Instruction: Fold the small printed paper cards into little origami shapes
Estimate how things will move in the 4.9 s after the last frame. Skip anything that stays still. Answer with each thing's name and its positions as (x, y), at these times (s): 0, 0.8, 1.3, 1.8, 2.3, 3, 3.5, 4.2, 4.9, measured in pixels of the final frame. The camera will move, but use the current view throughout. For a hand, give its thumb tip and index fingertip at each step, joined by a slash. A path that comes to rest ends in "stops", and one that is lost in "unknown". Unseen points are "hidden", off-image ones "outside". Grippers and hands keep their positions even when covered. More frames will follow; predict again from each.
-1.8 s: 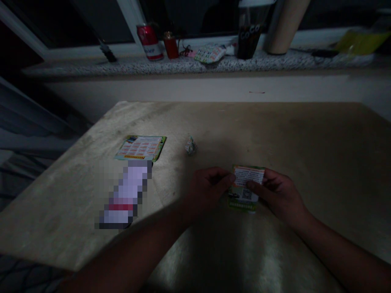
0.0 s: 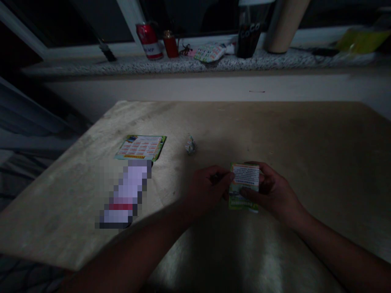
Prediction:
small green and white printed paper card: (244, 187) (245, 187) (245, 187) (248, 186) (249, 187) (245, 182) (245, 184) (243, 185) (231, 182)
left hand: (234, 175)/(233, 181) (235, 175)/(233, 180) (235, 176)/(233, 182) (237, 180)/(237, 184) (240, 185)/(237, 183) (237, 181)/(234, 178) (234, 181)/(232, 178) (233, 181)/(228, 181) (223, 178)/(222, 180)
right hand: (240, 190)/(244, 170) (240, 190)/(243, 170) (241, 191)/(244, 170) (244, 190)/(241, 178) (243, 190)/(241, 178) (248, 185)/(243, 177) (248, 184)/(248, 187) (255, 178)/(253, 185) (252, 175)/(249, 172)

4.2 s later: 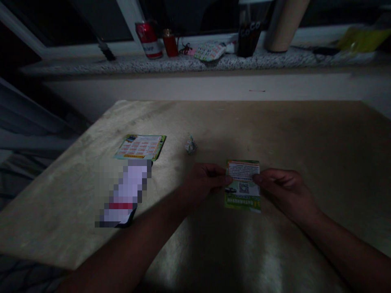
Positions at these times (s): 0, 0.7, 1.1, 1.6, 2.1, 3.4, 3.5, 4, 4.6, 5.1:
small green and white printed paper card: (243, 185) (231, 182) (230, 183) (231, 184) (232, 184) (231, 195) (232, 197) (241, 192) (240, 173) (238, 181)
left hand: (233, 180)/(229, 180) (223, 178)/(222, 179) (220, 180)/(221, 164) (223, 180)/(225, 179) (221, 181)/(224, 175) (231, 195)/(235, 173) (234, 190)/(236, 177) (239, 187)/(240, 185) (227, 181)/(232, 179) (236, 185)/(236, 180)
right hand: (255, 178)/(253, 185) (252, 174)/(249, 171) (242, 182)/(237, 180) (243, 192)/(239, 184) (245, 196)/(238, 179) (244, 185)/(241, 179) (245, 184)/(242, 180) (246, 188)/(244, 187) (258, 169)/(256, 168) (245, 184)/(246, 185)

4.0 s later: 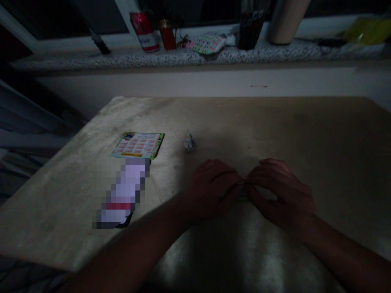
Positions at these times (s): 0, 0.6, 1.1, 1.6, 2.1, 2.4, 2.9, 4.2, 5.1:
small green and white printed paper card: (242, 191) (242, 172) (239, 180) (240, 176) (243, 170) (252, 179) (247, 170) (235, 184) (241, 196)
left hand: (241, 186)/(242, 184) (228, 180)/(233, 178) (237, 184)/(237, 179) (210, 160)/(212, 163) (227, 167)/(226, 167) (236, 181)/(232, 181) (232, 175)/(231, 175) (228, 181)/(230, 177) (237, 183)/(232, 182)
right hand: (247, 187)/(246, 187) (260, 167)/(257, 166) (246, 183)/(247, 184) (251, 184)/(253, 186) (256, 174)/(260, 160) (263, 169)/(268, 155) (265, 176)/(259, 171) (252, 186)/(241, 185) (242, 180)/(247, 183)

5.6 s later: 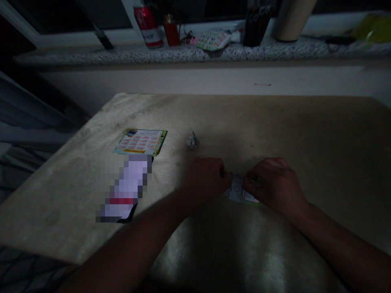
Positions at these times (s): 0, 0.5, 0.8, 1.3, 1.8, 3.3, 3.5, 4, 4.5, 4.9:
small green and white printed paper card: (239, 188) (240, 187) (237, 175) (242, 166) (254, 171) (263, 167) (261, 168) (251, 173) (254, 174) (254, 194)
left hand: (227, 173)/(222, 174) (237, 176)/(235, 177) (230, 166)/(230, 168) (233, 165)/(229, 167) (235, 178)/(241, 169) (247, 185)/(242, 183) (250, 187)/(241, 184) (254, 198)/(247, 196) (252, 199)/(250, 187) (251, 198)/(253, 190)
right hand: (247, 178)/(251, 182) (251, 174)/(256, 179) (258, 166)/(260, 167) (262, 172)/(258, 161) (264, 184)/(262, 174) (270, 171)/(261, 178) (268, 172)/(260, 176) (258, 168)/(255, 179) (259, 170)/(253, 176) (252, 180)/(248, 194)

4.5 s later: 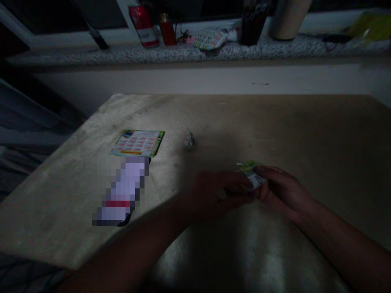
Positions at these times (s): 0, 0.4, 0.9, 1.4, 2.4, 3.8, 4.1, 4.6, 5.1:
small green and white printed paper card: (251, 175) (252, 195) (248, 190) (246, 191) (245, 192) stops
left hand: (250, 200)/(248, 187) (249, 199)/(250, 191) (248, 191)/(245, 188) (246, 188)/(245, 186) (244, 185)/(239, 186) (241, 185)/(239, 185) stops
right hand: (257, 171)/(251, 176) (249, 180)/(246, 195) (257, 189)/(257, 184) (257, 186)/(259, 184) (256, 187)/(256, 185) (258, 187)/(257, 183) (258, 188)/(257, 187) (258, 185)/(261, 184) (262, 187)/(264, 187)

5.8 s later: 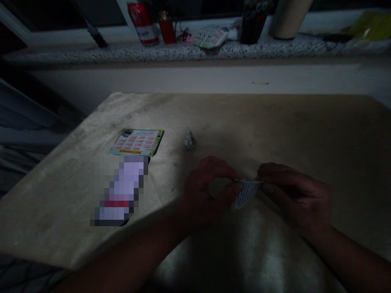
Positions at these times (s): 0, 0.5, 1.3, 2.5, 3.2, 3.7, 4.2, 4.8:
small green and white printed paper card: (246, 193) (239, 191) (247, 187) (245, 201) (246, 191) (245, 189) (242, 188) (243, 194)
left hand: (242, 186)/(240, 184) (249, 194)/(248, 190) (241, 180)/(238, 179) (250, 192)/(247, 192) (242, 181)/(240, 182) (240, 179)/(236, 180) (236, 177)/(232, 178) (245, 193)/(249, 191)
right hand: (262, 185)/(262, 186) (256, 194)/(253, 194) (265, 185)/(265, 185) (252, 190)/(253, 193) (252, 185)/(253, 185) (256, 183)/(254, 187) (255, 183)/(254, 190) (249, 194)/(247, 198)

